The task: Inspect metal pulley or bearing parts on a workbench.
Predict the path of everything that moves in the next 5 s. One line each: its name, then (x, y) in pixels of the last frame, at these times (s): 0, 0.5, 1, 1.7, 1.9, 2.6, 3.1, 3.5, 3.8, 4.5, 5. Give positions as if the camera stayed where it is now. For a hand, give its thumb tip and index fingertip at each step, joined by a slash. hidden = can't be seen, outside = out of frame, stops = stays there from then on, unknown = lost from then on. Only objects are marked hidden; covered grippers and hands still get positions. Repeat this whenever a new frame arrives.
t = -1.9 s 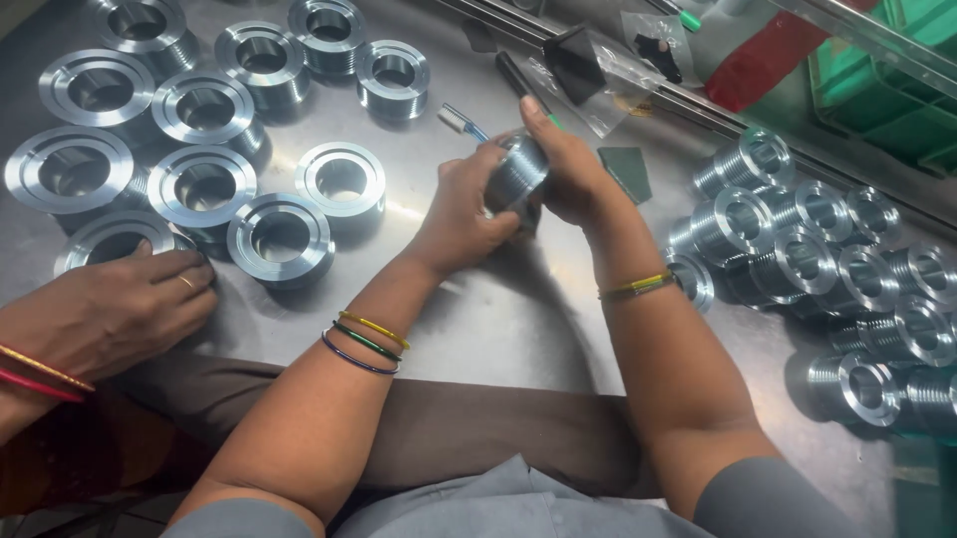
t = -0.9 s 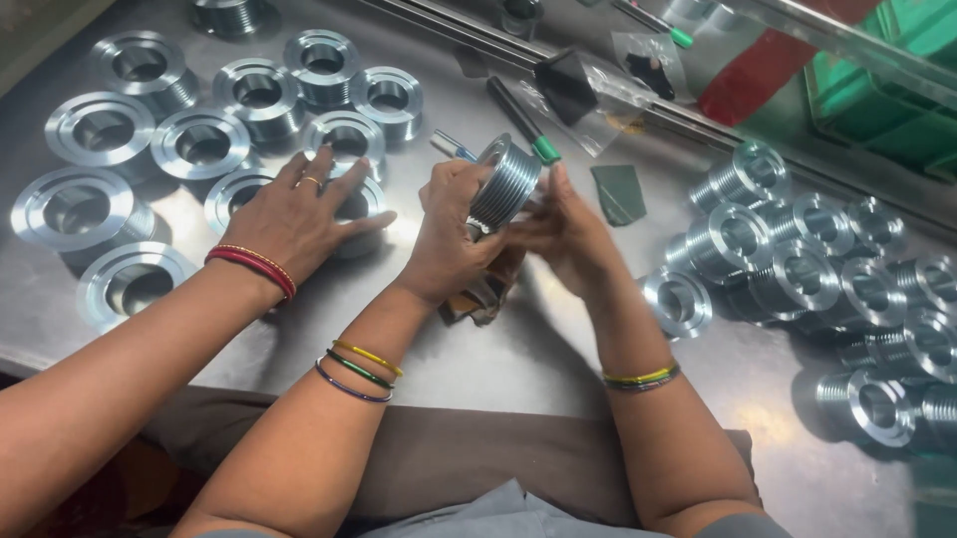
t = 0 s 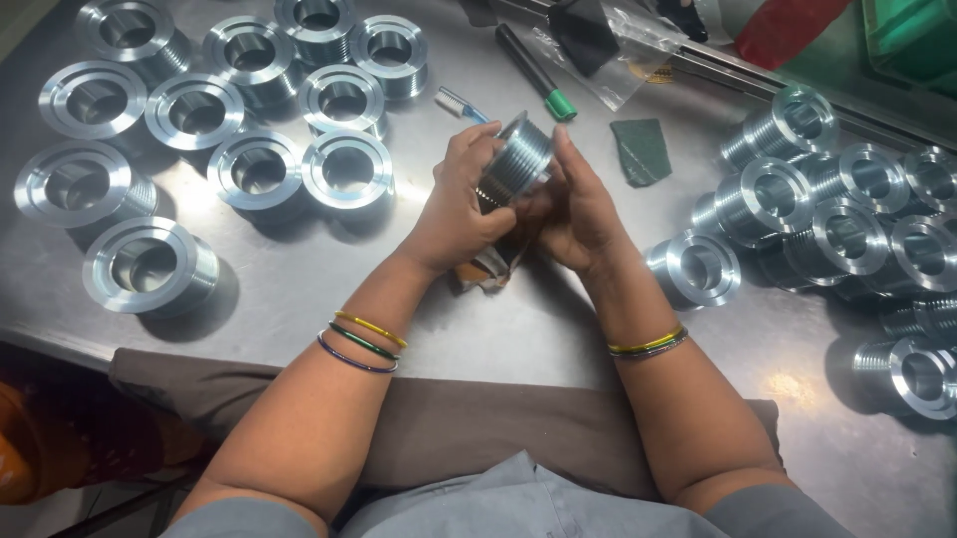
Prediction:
grooved steel pulley: (514, 161) (518, 163) (524, 165) (520, 162) (501, 148) (483, 143) (485, 144) (486, 145) (479, 148) (495, 146) (497, 156)
blue toothbrush: (471, 114) (471, 114) (471, 114) (471, 114) (471, 114) (546, 118) (518, 146) (567, 140) (573, 169) (642, 167) (686, 166)
small yellow-backed sandpaper piece: (650, 70) (650, 70) (650, 70) (650, 70) (650, 70) (650, 70) (650, 70) (650, 70) (650, 70) (698, 43) (729, 25)
left hand: (511, 207)/(511, 143) (514, 219)/(522, 149) (519, 216)/(517, 146) (516, 212)/(518, 140) (512, 193)/(510, 139) (497, 179)/(466, 127) (500, 179)/(471, 138) (497, 176)/(473, 144) (494, 179)/(473, 143) (501, 189)/(473, 128) (494, 196)/(484, 138)
right hand: (555, 142)/(522, 128) (564, 135)/(506, 152) (574, 129)/(528, 146) (573, 137)/(523, 152) (574, 131)/(539, 125) (565, 147)/(564, 116) (558, 213)/(536, 161) (587, 188)/(578, 150) (602, 199)/(582, 163) (654, 71)/(692, 68) (732, 15)/(755, 9)

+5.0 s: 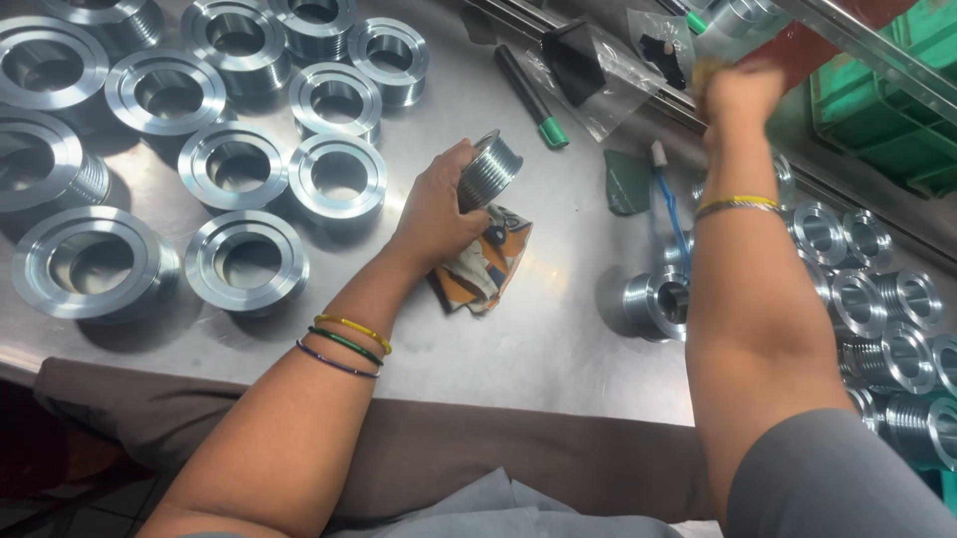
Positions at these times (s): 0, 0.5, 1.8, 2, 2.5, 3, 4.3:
small yellow-backed sandpaper piece: (703, 78) (576, 194) (552, 177) (545, 187) (554, 179) (544, 177) (551, 182)
left hand: (480, 209)/(477, 150) (480, 197)/(478, 161) (482, 209)/(486, 180) (483, 208)/(486, 178) (480, 208)/(486, 180) (483, 208)/(486, 181) (482, 213)/(489, 188)
right hand: (708, 69)/(728, 67) (559, 196)/(559, 179) (528, 182)/(533, 170) (516, 188)/(520, 182) (529, 182)/(536, 175) (519, 184)/(524, 176) (533, 191)/(537, 177)

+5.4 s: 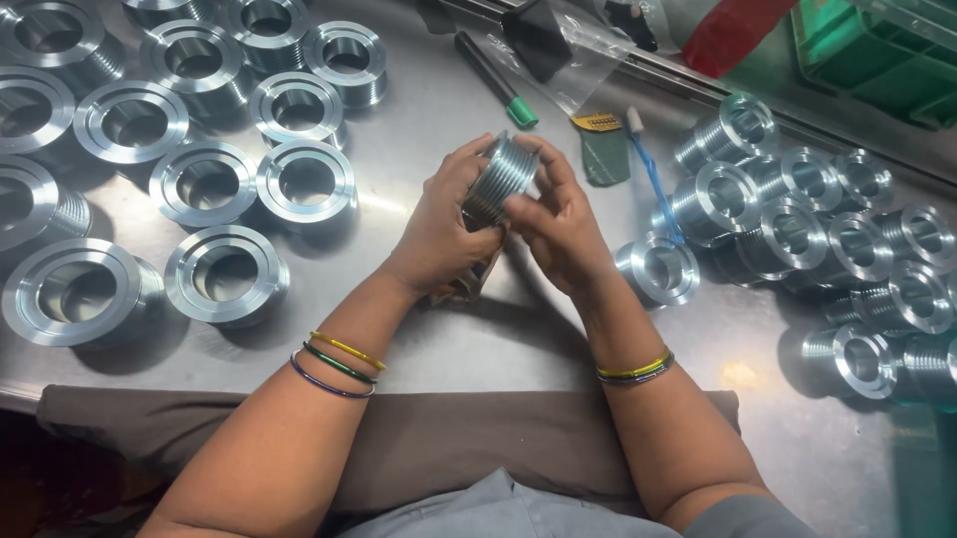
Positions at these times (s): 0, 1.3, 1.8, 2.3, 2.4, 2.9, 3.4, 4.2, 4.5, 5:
grooved steel pulley: (501, 176) (499, 174) (465, 165) (471, 168) (459, 175) (458, 229) (764, 363) (854, 364) stops
grooved steel pulley: (307, 187) (307, 187) (307, 187) (307, 187) (307, 187) (307, 187) (341, 171) (385, 152) (385, 146) (431, 151)
blue toothbrush: (653, 175) (653, 175) (653, 175) (653, 175) (653, 175) (653, 175) (653, 175) (653, 175) (629, 158) (594, 142)
left hand: (501, 235)/(507, 171) (493, 222)/(493, 159) (459, 157)/(476, 153) (471, 161)/(493, 151) (448, 149)/(470, 147) (419, 133)/(446, 194) (450, 193)/(411, 157) (425, 175)/(399, 179) (393, 133)/(388, 149) (454, 178)/(438, 153)
right hand: (530, 182)/(505, 148) (535, 169)/(510, 144) (530, 181)/(485, 197) (533, 188)/(483, 205) (534, 190)/(487, 204) (473, 233)/(473, 223) (735, 386)/(759, 369) (680, 305)/(704, 282) (643, 197)/(648, 181) (599, 149)/(625, 126)

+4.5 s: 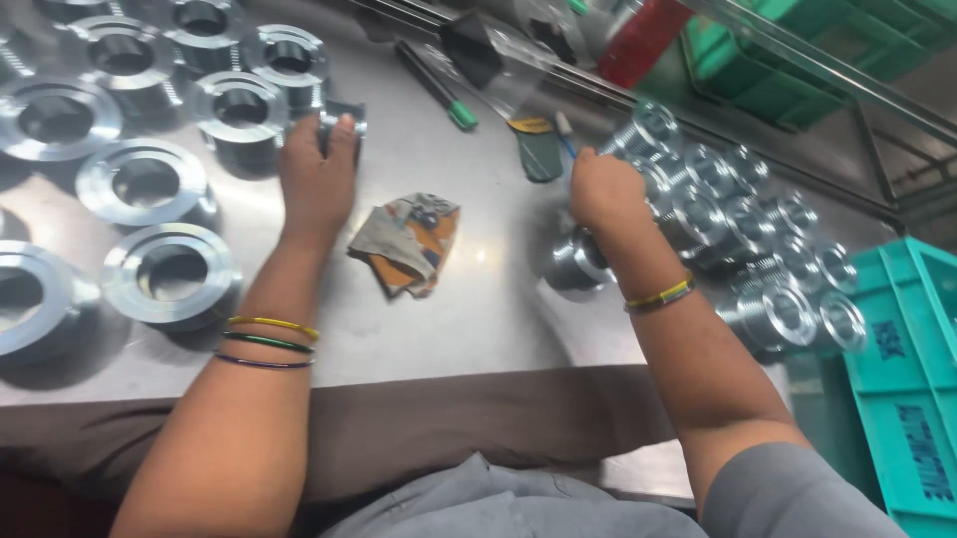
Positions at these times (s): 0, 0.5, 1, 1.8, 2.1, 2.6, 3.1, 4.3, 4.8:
grooved steel pulley: (338, 131) (390, 132) (422, 140) (433, 148) (434, 141) (428, 141) (423, 143) (376, 142) (422, 149)
blue toothbrush: (570, 146) (538, 132) (518, 107) stops
left hand: (346, 119)/(340, 137) (410, 161)/(393, 137) (422, 192)/(417, 136) (435, 201)/(432, 137) (434, 194)/(433, 137) (430, 194)/(426, 129) (433, 172)/(427, 144) (313, 107)/(391, 114) (355, 102)/(437, 133)
right hand: (584, 182)/(588, 167) (542, 138)/(564, 118) (466, 115)/(401, 151) (472, 130)/(429, 130) (451, 148)/(446, 102) (467, 127)/(419, 131) (473, 117)/(432, 126) (416, 196)/(405, 133) (426, 217)/(422, 159)

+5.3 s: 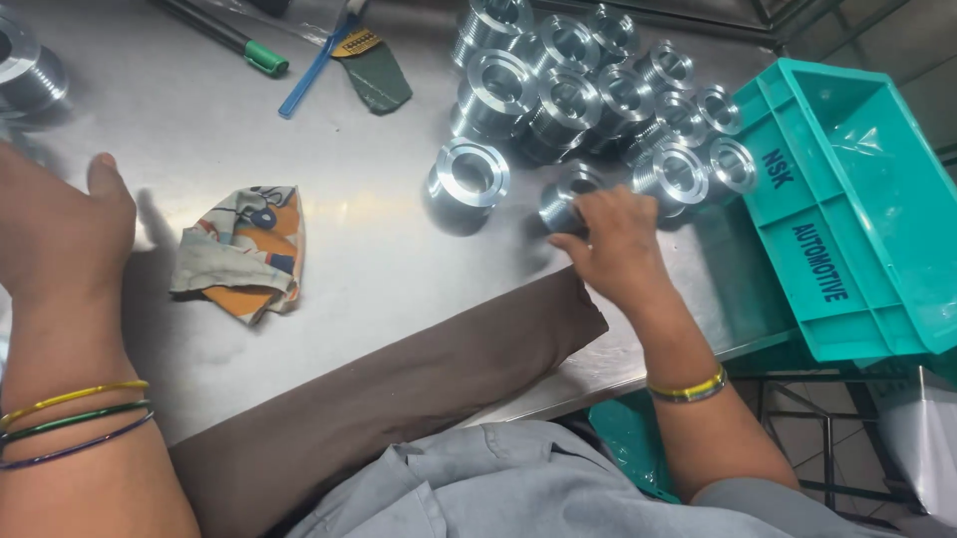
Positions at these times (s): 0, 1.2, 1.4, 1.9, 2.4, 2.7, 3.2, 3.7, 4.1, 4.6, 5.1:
grooved steel pulley: hidden (147, 135) (153, 137) (127, 155) (159, 155) (170, 151) (124, 170) (181, 162) (154, 164) (126, 159) (160, 153)
left hand: (108, 164)/(13, 147) (216, 189)/(165, 133) (227, 201)/(176, 133) (213, 196)/(160, 122) (228, 199)/(189, 122) (185, 177)/(208, 138) (196, 184)/(198, 144) (246, 226)/(199, 129) (237, 213)/(185, 127) (225, 202)/(167, 128) (236, 211)/(181, 135)
right hand: (548, 244)/(568, 214) (226, 73)/(173, 147) (203, 89)/(169, 129) (179, 155)/(162, 103) (227, 88)/(175, 169) (225, 89)/(181, 181) (191, 135)/(184, 148) (201, 106)/(180, 131) (191, 119)/(174, 126) (185, 116)/(163, 115) (220, 93)/(177, 140)

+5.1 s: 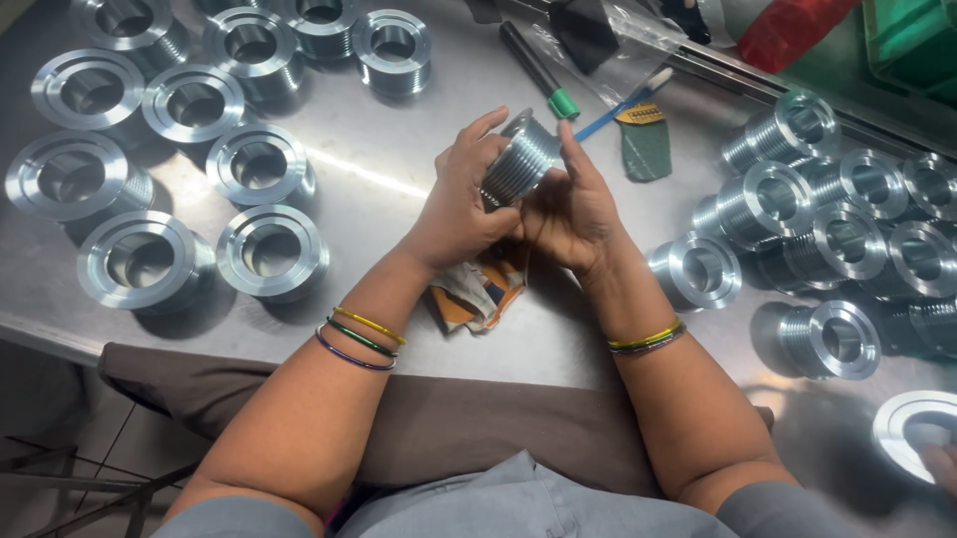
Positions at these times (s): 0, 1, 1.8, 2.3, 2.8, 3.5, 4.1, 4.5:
grooved steel pulley: (519, 160) (484, 146) (456, 131) (519, 143) (507, 135) (490, 126) (529, 137) (541, 143)
orange and grey patterned rag: (478, 290) (478, 290) (547, 191) (552, 145) (551, 137) (497, 154) (585, 142) (541, 269)
left hand: (517, 213)/(517, 148) (508, 190)/(482, 129) (505, 155)/(481, 140) (516, 199)/(519, 162) (515, 191)/(505, 133) (509, 178)/(483, 118) (516, 189)/(517, 145) (530, 199)/(540, 150)
right hand: (564, 131)/(507, 149) (526, 156)/(509, 179) (563, 169)/(573, 158) (540, 106)/(536, 112) (525, 92)/(508, 67) (521, 92)/(523, 55) (552, 87)/(532, 86) (567, 181)/(555, 171)

